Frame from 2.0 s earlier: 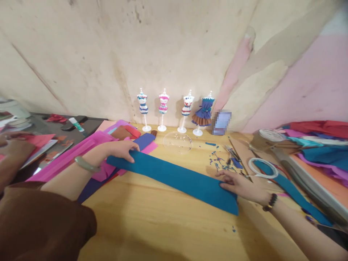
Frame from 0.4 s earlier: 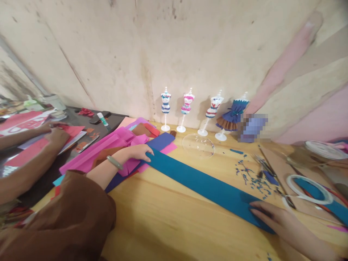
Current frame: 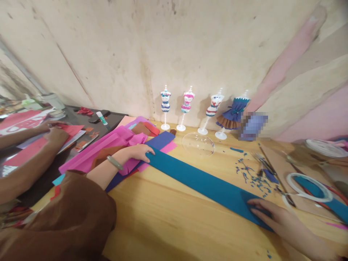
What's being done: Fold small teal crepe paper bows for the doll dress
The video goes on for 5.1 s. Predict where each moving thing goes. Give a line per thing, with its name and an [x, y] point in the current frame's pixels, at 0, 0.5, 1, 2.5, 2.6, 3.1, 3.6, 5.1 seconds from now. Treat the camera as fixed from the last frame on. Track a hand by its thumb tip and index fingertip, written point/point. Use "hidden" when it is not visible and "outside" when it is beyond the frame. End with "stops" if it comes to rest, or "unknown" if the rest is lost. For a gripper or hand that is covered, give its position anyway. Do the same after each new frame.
long wide teal crepe paper strip: [198, 181] [198, 181] [194, 177] [196, 178] [196, 177] [191, 173] stops
left hand: [149, 162]/[155, 156] [150, 162]/[155, 155] [150, 162]/[154, 155] [163, 185]/[167, 167] [162, 185]/[167, 167] [175, 194]/[180, 174] [189, 204]/[197, 182] [201, 208]/[210, 190]
right hand: [251, 210]/[247, 206] [251, 210]/[247, 205] [214, 204]/[209, 187] [167, 194]/[169, 175] [176, 198]/[177, 178] [206, 219]/[207, 193] [227, 226]/[231, 203] [269, 219]/[261, 209]

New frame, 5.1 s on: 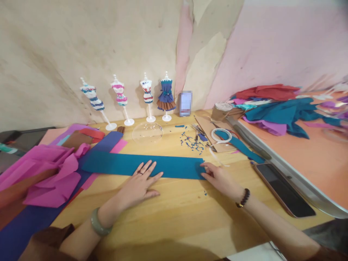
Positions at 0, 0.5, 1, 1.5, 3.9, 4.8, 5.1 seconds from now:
long wide teal crepe paper strip: [144, 165] [145, 164] [150, 168] [151, 168] [124, 153] [135, 165] [131, 165]
long pink crepe paper strip: [57, 183] [57, 183] [57, 183] [57, 183] [57, 183] [57, 183] [67, 178]
right hand: [203, 172]/[199, 168] [192, 182]/[189, 169] [193, 200]/[189, 177] [194, 203]/[189, 180] [59, 88]/[69, 69] [154, 168]/[151, 161] [153, 171]/[148, 164]

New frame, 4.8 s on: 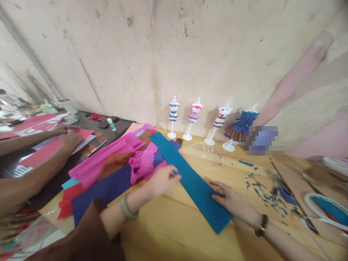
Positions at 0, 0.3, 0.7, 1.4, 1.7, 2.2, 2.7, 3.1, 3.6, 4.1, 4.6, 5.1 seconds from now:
long wide teal crepe paper strip: [188, 178] [185, 176] [185, 166] stops
long pink crepe paper strip: [143, 162] [143, 162] [178, 172] [242, 196] [248, 203] [292, 241] [281, 220] [279, 210] [250, 175] stops
mini mannequin with red, white and blue trim: [220, 120] [220, 120] [220, 120] [220, 120] [220, 120] [220, 120] [220, 120] [220, 120] [220, 120] [216, 116] [220, 99] [193, 107]
left hand: [179, 175]/[177, 174] [149, 151]/[145, 152] [178, 171]/[179, 174] [177, 195]/[185, 188] [172, 188]/[178, 182] [198, 202]/[202, 195] [183, 182]/[177, 180] [180, 179]/[176, 176] [192, 155]/[189, 156] [183, 135]/[180, 136] [183, 133]/[180, 134] [181, 137]/[179, 131]
right hand: [211, 194]/[205, 182] [210, 196]/[203, 184] [189, 182]/[183, 151] [284, 190]/[276, 195] unknown

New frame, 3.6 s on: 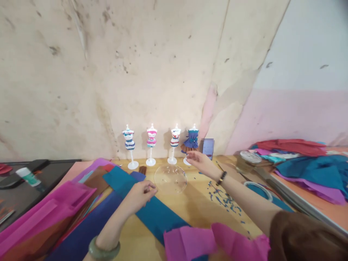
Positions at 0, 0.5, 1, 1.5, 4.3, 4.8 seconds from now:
long pink crepe paper strip: [215, 238] [215, 238] [215, 238] [215, 238] [163, 202] [137, 203]
mini mannequin with red, white and blue trim: [175, 140] [173, 140] [170, 128] [145, 140] [167, 141] [167, 141]
small navy crepe paper piece: [238, 195] [238, 195] [238, 195] [238, 195] [238, 195] [234, 189]
left hand: [158, 191]/[156, 192] [143, 171]/[141, 171] [141, 171]/[139, 169] [141, 174]/[139, 166] [133, 180]/[131, 168] unknown
right hand: [186, 160]/[185, 154] [171, 133]/[173, 126] [167, 116]/[173, 108] [139, 125]/[145, 115] [209, 242]/[202, 206] [233, 194]/[234, 188]

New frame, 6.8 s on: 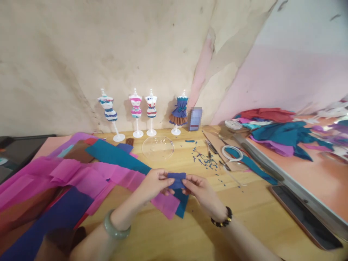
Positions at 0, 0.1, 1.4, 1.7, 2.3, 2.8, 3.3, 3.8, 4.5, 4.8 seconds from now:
small navy crepe paper piece: [176, 181] [175, 180] [156, 166] [161, 173] [161, 174] [161, 175] [160, 175] [160, 176] stops
short narrow teal crepe paper strip: [251, 165] [251, 165] [246, 154] [231, 145] [198, 164] [194, 165] [186, 164] [183, 165] stops
left hand: [176, 181]/[173, 180] [176, 180]/[172, 179] [156, 170]/[156, 160] [159, 175]/[163, 166] [157, 173]/[161, 165] [158, 174]/[162, 170] [158, 174]/[158, 175] [158, 173]/[153, 178] stops
right hand: [179, 180]/[177, 182] [179, 179]/[177, 182] [256, 147]/[249, 146] [236, 146]/[227, 139] [196, 160]/[191, 162] [198, 163]/[191, 161] [192, 162]/[185, 164] [191, 163]/[184, 167] [193, 166]/[184, 168] [193, 165]/[185, 167]

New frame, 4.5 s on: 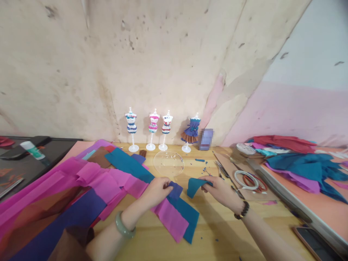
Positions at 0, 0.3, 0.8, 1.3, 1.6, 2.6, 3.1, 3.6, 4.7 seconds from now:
long wide teal crepe paper strip: [145, 175] [145, 175] [145, 175] [145, 175] [154, 192] [134, 189] stops
long pink crepe paper strip: [120, 179] [120, 179] [120, 179] [124, 185] [119, 183] [118, 187] stops
small navy crepe paper piece: [175, 191] [175, 191] [165, 186] hidden hidden [124, 205] stops
short narrow teal crepe paper strip: [197, 183] [197, 184] [206, 183] [211, 200] [218, 200] [189, 197] [182, 188] [189, 189] [191, 187]
left hand: [171, 188]/[167, 192] [171, 188]/[167, 191] [161, 183]/[163, 185] [166, 194]/[164, 177] [157, 197]/[153, 179] [177, 209]/[177, 191] [177, 199]/[173, 183] [185, 198]/[179, 187] [190, 213]/[191, 217]
right hand: [206, 186]/[197, 186] [206, 185]/[198, 185] [211, 183]/[208, 185] [212, 197]/[206, 196] [218, 198]/[210, 197] [218, 184]/[208, 175] [187, 212]/[177, 204] [194, 213]/[190, 215] [198, 215]/[197, 220]

